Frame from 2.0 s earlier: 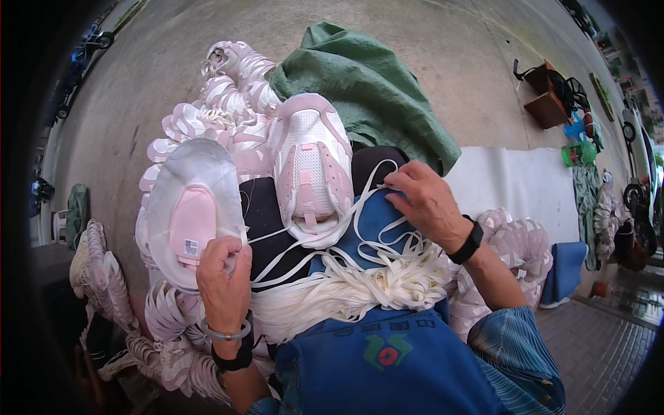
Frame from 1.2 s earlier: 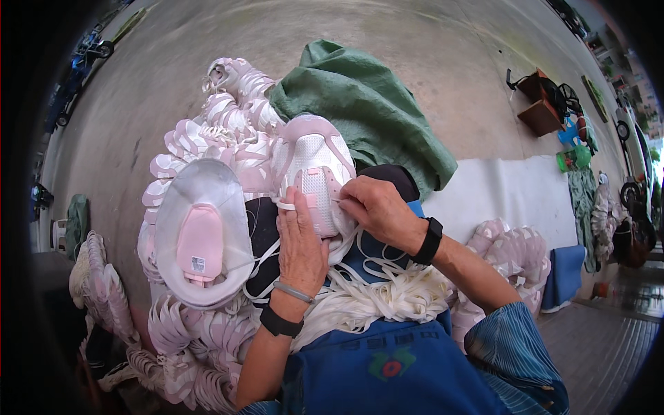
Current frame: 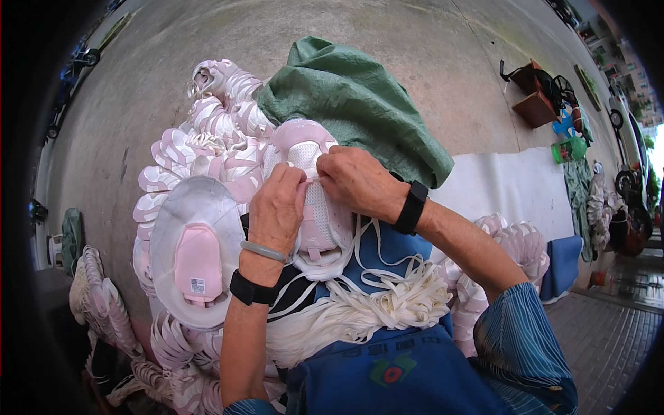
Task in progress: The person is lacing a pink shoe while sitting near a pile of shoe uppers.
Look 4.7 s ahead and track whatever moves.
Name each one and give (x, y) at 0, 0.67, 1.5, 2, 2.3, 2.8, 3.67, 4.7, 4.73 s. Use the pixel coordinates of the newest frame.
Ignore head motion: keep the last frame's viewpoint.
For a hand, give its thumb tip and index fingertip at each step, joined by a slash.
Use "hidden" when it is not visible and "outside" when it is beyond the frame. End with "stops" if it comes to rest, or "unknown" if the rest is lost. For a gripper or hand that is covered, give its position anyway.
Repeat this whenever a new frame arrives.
white shoelace: (342, 268) (337, 272) (337, 273) (336, 272) (335, 272) (335, 273) (334, 274) (330, 277) (329, 277)
left hand: (305, 184)/(301, 179) (303, 182)/(299, 177) (302, 182)/(299, 178) (301, 181)/(297, 176) (301, 182)/(299, 178) (299, 185)/(302, 175) (293, 189)/(288, 181) (278, 191)/(274, 189) (278, 192)/(273, 191)
right hand: (327, 177)/(329, 174) (325, 176)/(329, 173) (326, 178)/(329, 174) (321, 176)/(325, 172) (324, 179)/(324, 171) (320, 180)/(319, 171) (317, 184)/(311, 175) (309, 179)/(308, 169) (305, 185)/(303, 175)

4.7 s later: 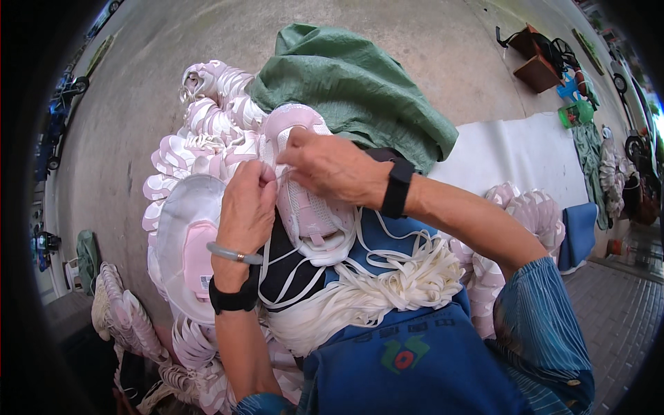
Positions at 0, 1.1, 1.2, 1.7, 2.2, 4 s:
pink and white shoe upper: (307, 195) (280, 200) stops
white shoelace: (334, 261) (302, 258) (300, 258) (306, 254) (310, 255) (237, 211)
left hand: (274, 181)/(270, 180) (270, 235)/(277, 229) (274, 239)/(281, 231) (287, 244)/(288, 239) (287, 229)/(287, 212) unknown
right hand: (299, 171)/(297, 161) (289, 223)/(278, 225) (288, 221)/(280, 225) (290, 218)/(290, 225) (288, 219)/(282, 220) (307, 181)/(301, 174)

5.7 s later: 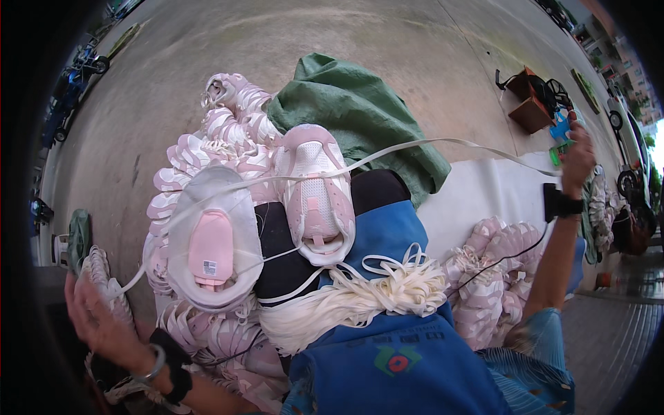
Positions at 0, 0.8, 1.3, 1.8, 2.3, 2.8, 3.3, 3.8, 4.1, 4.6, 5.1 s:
pink and white shoe upper: (315, 194) (314, 192) (316, 191) (314, 186) (316, 180) (315, 185) (314, 185) (312, 189) stops
white shoelace: (316, 176) (309, 181) (311, 180) (310, 181) (312, 176) (302, 178) (304, 179) stops
left hand: (79, 290)/(70, 273) (285, 169)/(280, 173) (299, 186)/(295, 185) (300, 184)/(294, 186) (284, 166)/(275, 166) (286, 193)/(281, 208) (282, 197)/(281, 194) (286, 186)/(283, 191) (286, 185)/(283, 188) (297, 179)/(291, 183) (297, 198)/(287, 179)
right hand: (575, 133)/(573, 125) (328, 176)/(332, 169) (331, 181)/(339, 179) (335, 183)/(330, 179) (338, 159)/(339, 156) (340, 178)/(338, 177) (337, 178)/(337, 175) (332, 179)/(336, 176) (333, 177)/(339, 175) (327, 178)/(336, 178) (331, 205)/(336, 178)

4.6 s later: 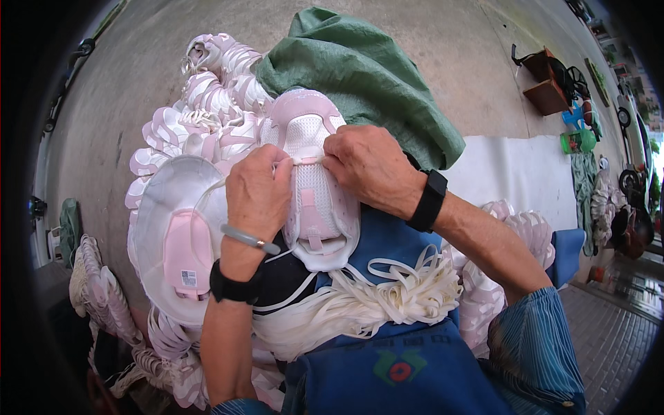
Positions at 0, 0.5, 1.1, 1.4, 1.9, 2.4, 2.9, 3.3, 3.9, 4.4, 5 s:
pink and white shoe upper: (311, 181) (310, 180) (312, 176) (315, 172) (313, 161) (308, 172) (300, 169) (300, 165) (310, 174) stops
white shoelace: (307, 161) (302, 163) (298, 162) (264, 162) (265, 161) (257, 163) (239, 173) (243, 174) (271, 175) (334, 247) (366, 235)
left hand: (289, 161)/(282, 165) (289, 186)/(276, 161) (291, 189)/(287, 170) (311, 191)/(294, 163) (324, 174)/(316, 169) (298, 185)/(288, 166) (294, 184)/(278, 157) (280, 183)/(281, 164) (281, 212)/(290, 227) (380, 307)/(384, 294) (310, 276)/(323, 270)
right hand: (329, 160)/(341, 159) (334, 196)/(340, 162) (345, 177)/(344, 167) (351, 185)/(358, 173) (349, 179)/(347, 170) (324, 181)/(319, 170) (307, 199)/(314, 194) (298, 184)/(312, 176) (326, 254)/(330, 257) (408, 216)/(393, 242) (369, 270)/(353, 288)

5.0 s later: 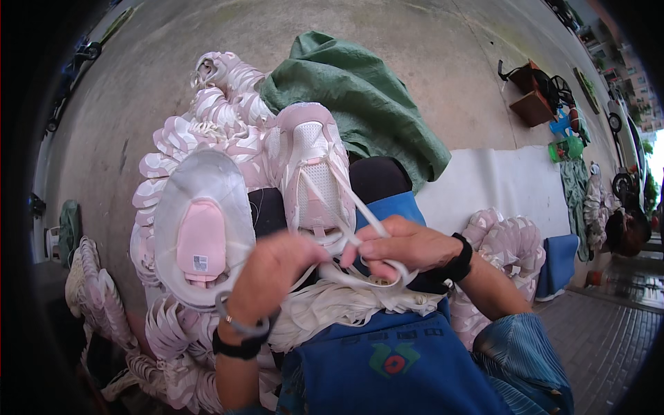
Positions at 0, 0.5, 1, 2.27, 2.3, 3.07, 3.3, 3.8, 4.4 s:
white shoelace: (358, 218) (316, 234) (337, 231) (307, 196) (307, 197) (282, 236) (268, 249) (273, 195) (316, 232)
left hand: (311, 249)/(322, 250) (291, 163)/(288, 166) (286, 160)/(284, 164) (320, 205)/(324, 215) (319, 205)/(323, 215) (206, 185)/(227, 190) (147, 192)/(166, 185) (133, 276)/(171, 287) (347, 348)/(348, 355)
right hand: (361, 248)/(347, 268) (301, 298)/(304, 311) (330, 319)/(329, 335) (324, 164)/(329, 161) (323, 162)/(328, 160) (390, 173)/(375, 173) (372, 197)/(358, 197) (345, 242)/(341, 236) (314, 256)/(316, 262)

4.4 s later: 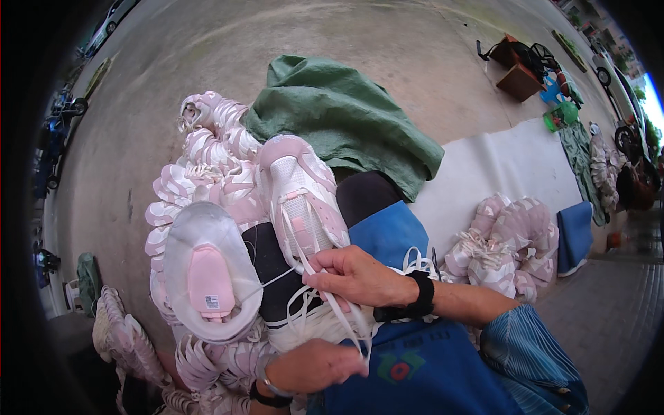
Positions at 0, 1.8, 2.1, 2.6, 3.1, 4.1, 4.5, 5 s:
white shoelace: (308, 259) (286, 215) (299, 204) (297, 205) (300, 204) stops
left hand: (354, 363)/(357, 368) (161, 334)/(147, 305) (278, 252)/(283, 247) (277, 249)/(282, 242) (274, 235)/(272, 234) (270, 216)/(267, 216) (272, 212)/(267, 212) (275, 209)/(272, 210)
right hand: (309, 282)/(313, 287) (408, 194)/(402, 177) (369, 238)/(364, 229) (388, 231)/(384, 222) (378, 254)/(378, 251) (333, 202)/(334, 197) (331, 198)/(335, 195) (324, 190)/(329, 189)

